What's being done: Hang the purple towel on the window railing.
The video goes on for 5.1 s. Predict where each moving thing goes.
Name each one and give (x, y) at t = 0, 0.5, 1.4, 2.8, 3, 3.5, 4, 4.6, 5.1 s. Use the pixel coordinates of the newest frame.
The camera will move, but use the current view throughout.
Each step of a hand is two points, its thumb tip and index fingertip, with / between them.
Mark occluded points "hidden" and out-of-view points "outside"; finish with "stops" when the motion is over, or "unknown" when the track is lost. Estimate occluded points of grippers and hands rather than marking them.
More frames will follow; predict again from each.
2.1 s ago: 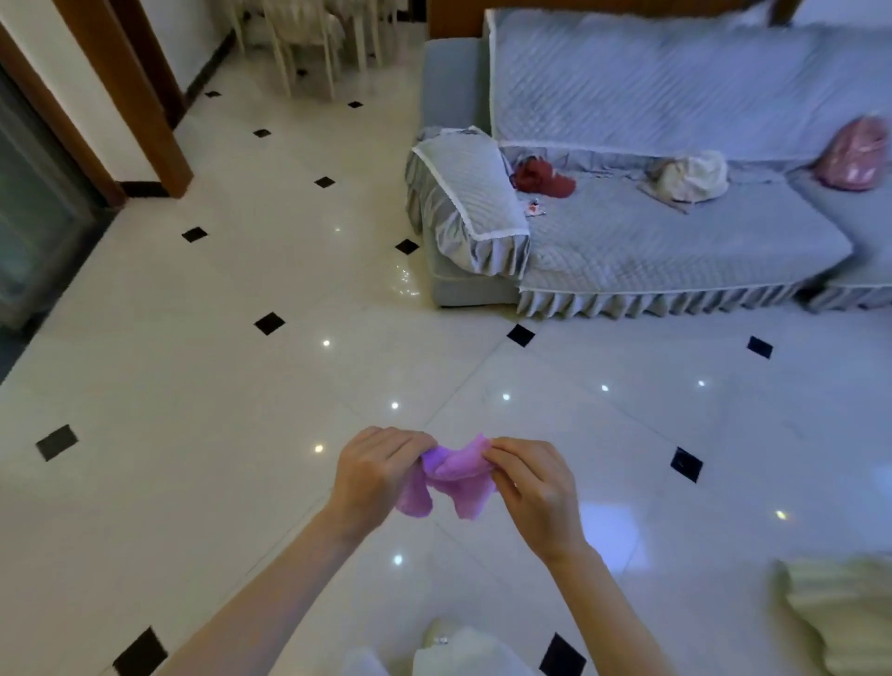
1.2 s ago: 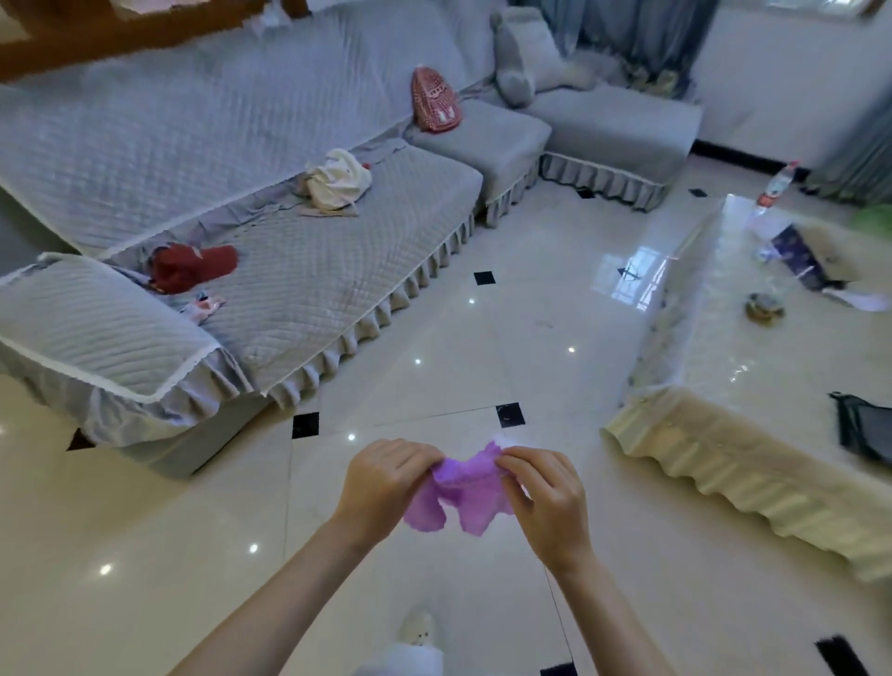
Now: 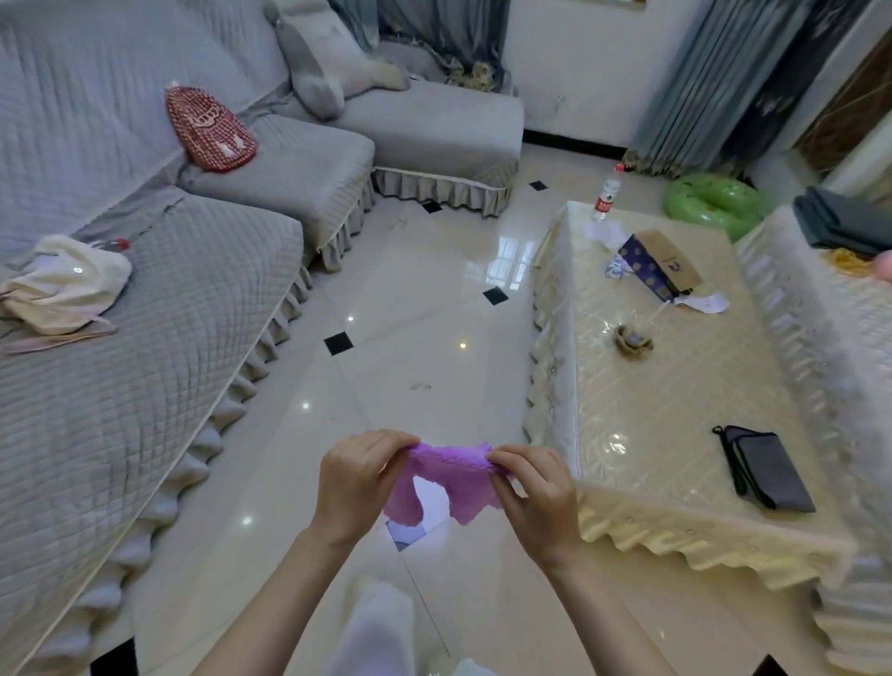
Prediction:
purple towel: (449, 475) (419, 301) (453, 155) (498, 69) (512, 65) (550, 39) (561, 43) (577, 22) (603, 11)
left hand: (400, 443)/(411, 445) (396, 268)/(404, 272) (434, 137)/(440, 138) (486, 56)/(488, 62) (504, 48)/(504, 54) (539, 29)/(541, 37) (552, 35)/(555, 34) (570, 15)/(572, 17) outside/(598, 8)
right hand: (497, 458)/(493, 450) (466, 290)/(462, 283) (480, 143)/(476, 142) (516, 61)/(514, 64) (531, 58)/(530, 58) (565, 38)/(563, 39) (576, 37)/(575, 32) (593, 21)/(592, 16) (615, 8)/(614, 6)

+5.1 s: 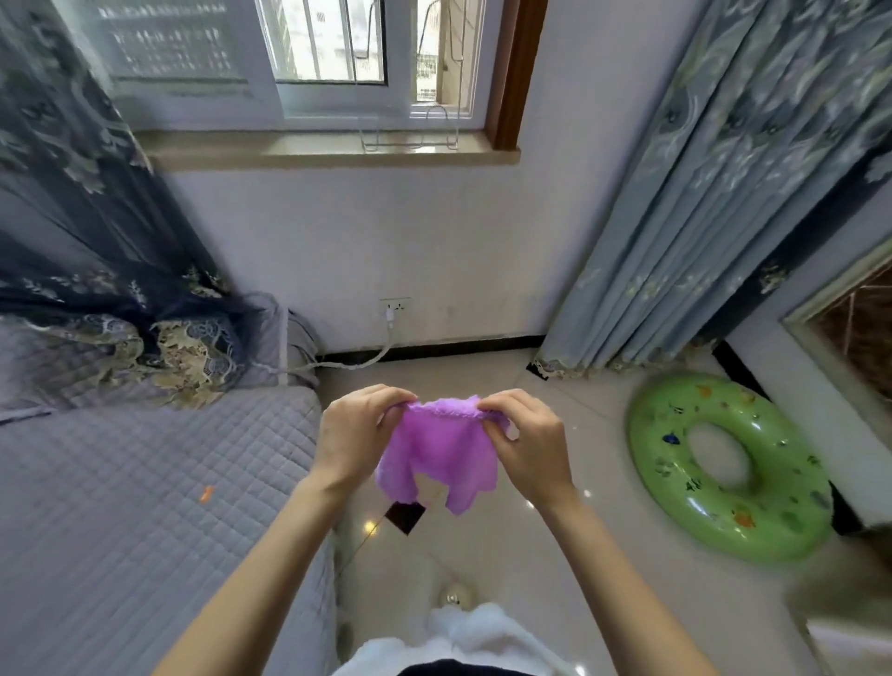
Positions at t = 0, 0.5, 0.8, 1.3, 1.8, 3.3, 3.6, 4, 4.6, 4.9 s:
purple towel: (440, 446) (462, 280) (447, 232) (417, 140) (422, 66) outside outside outside outside outside
left hand: (405, 403)/(415, 401) (422, 265)/(433, 269) (417, 217)/(429, 223) (397, 146)/(407, 141) (397, 26)/(401, 24) outside outside outside outside outside
right hand: (485, 415)/(480, 409) (495, 271)/(490, 266) (472, 212)/(467, 206) (448, 136)/(448, 128) (444, 38)/(443, 26) outside outside outside outside outside

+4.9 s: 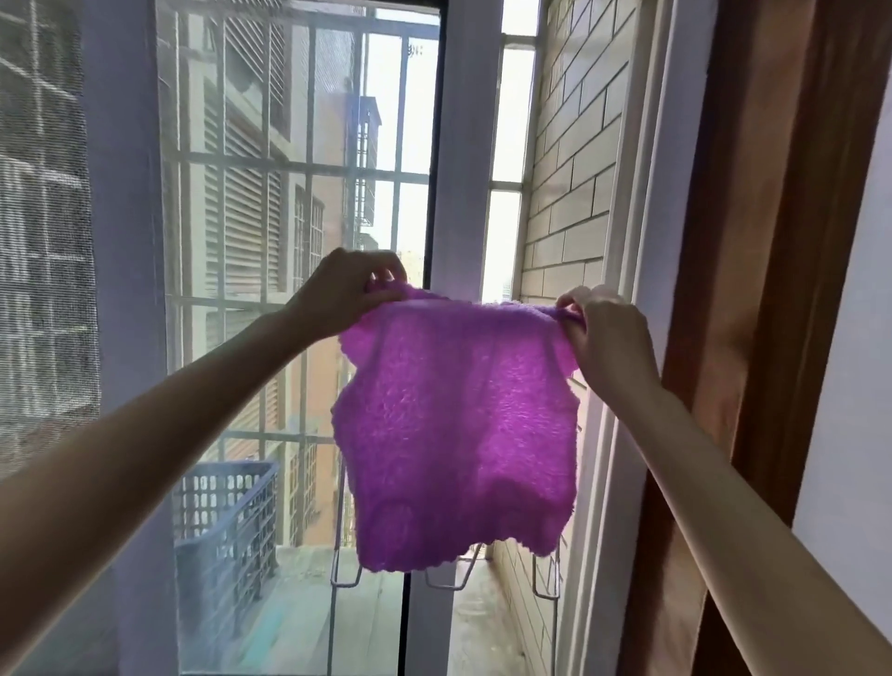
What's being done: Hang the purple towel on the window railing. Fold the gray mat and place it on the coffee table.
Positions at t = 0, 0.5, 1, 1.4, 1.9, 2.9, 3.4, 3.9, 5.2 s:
left hand: (403, 292)/(403, 284) (356, 315)/(367, 309) (434, 616)/(421, 537) (390, 554)/(407, 522) (343, 569)/(367, 549) outside unknown
right hand: (560, 310)/(558, 302) (583, 345)/(562, 330) (490, 579)/(492, 520) (556, 529)/(550, 526) (542, 598)/(526, 571) outside outside unknown

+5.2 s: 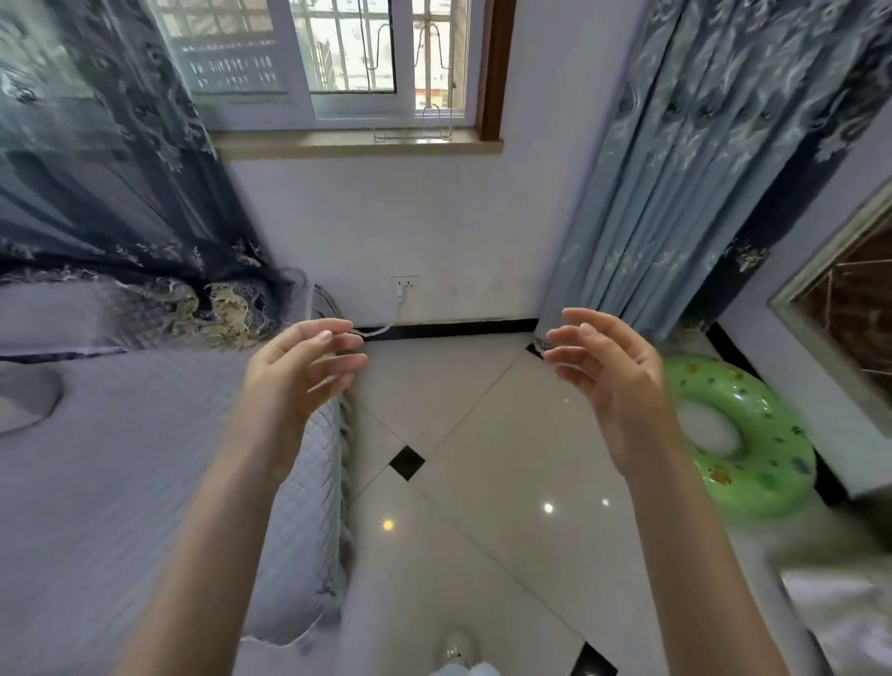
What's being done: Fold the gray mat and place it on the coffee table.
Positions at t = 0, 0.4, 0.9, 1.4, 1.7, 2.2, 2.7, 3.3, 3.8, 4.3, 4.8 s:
left hand: (333, 333)/(353, 324) outside outside unknown
right hand: (575, 327)/(560, 313) outside unknown

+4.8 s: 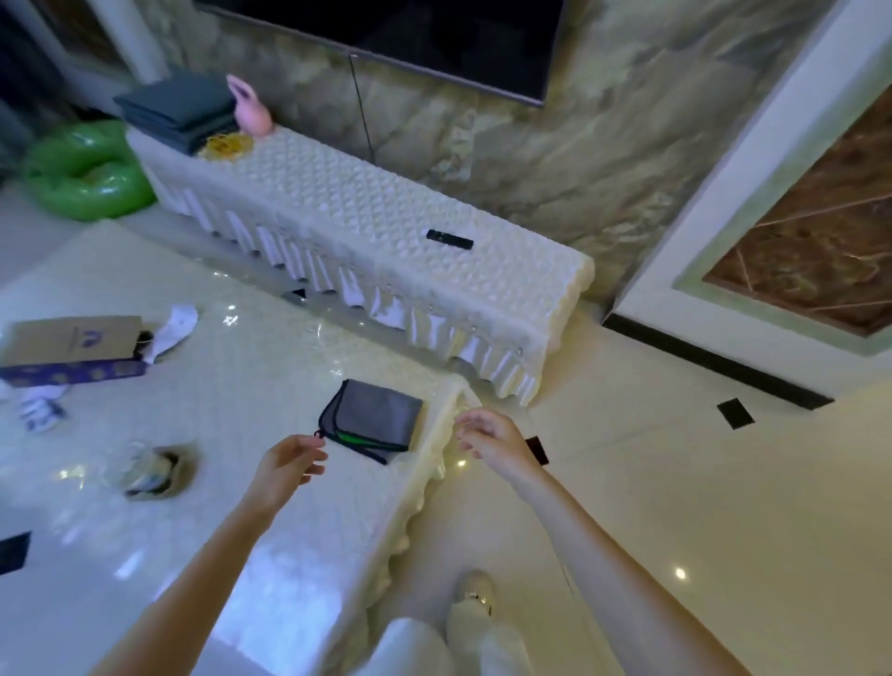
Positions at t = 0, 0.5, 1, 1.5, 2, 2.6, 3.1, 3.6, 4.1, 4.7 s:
gray mat with black trim and green underside: (372, 418) (372, 418) (372, 418) (374, 416) (378, 407) (495, 354) (756, 479) outside outside hidden
left hand: (312, 451)/(324, 449) (337, 437)/(342, 425) (372, 459)/(367, 404) (361, 464)/(366, 422) (363, 429)/(368, 417) (460, 350)/(478, 346) (714, 440)/(727, 448) outside unknown
right hand: (458, 434)/(453, 426) (429, 419)/(426, 402) (372, 457)/(389, 414) (383, 456)/(391, 417) (399, 420)/(398, 411) (513, 362)/(526, 323) (785, 532)/(841, 509) outside outside unknown

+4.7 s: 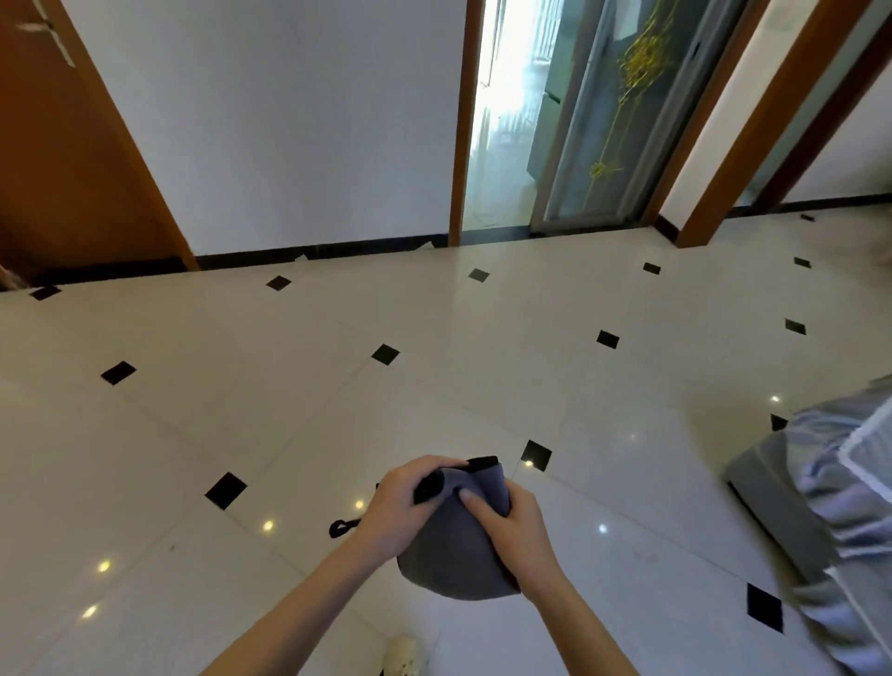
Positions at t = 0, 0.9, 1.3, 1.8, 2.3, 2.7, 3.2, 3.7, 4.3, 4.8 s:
gray mat with black trim and green underside: (454, 532) (580, 357) (543, 322) (446, 283) (429, 318) (423, 359) (428, 382) (425, 398) stops
left hand: (452, 483)/(467, 463) (571, 338)/(584, 324) (527, 310)/(540, 295) (427, 264)/(433, 267) (382, 301)/(393, 300) (387, 340)/(397, 339) (392, 375)/(403, 374) (397, 389)/(401, 384) (419, 404)/(413, 394) (414, 403)/(410, 387)
right hand: (461, 489)/(462, 491) (592, 332)/(581, 337) (552, 311)/(548, 308) (472, 282)/(476, 285) (459, 332)/(464, 334) (456, 371)/(459, 370) (456, 396)/(459, 393) (459, 397)/(468, 393) (426, 402)/(434, 398) (423, 399)/(429, 402)

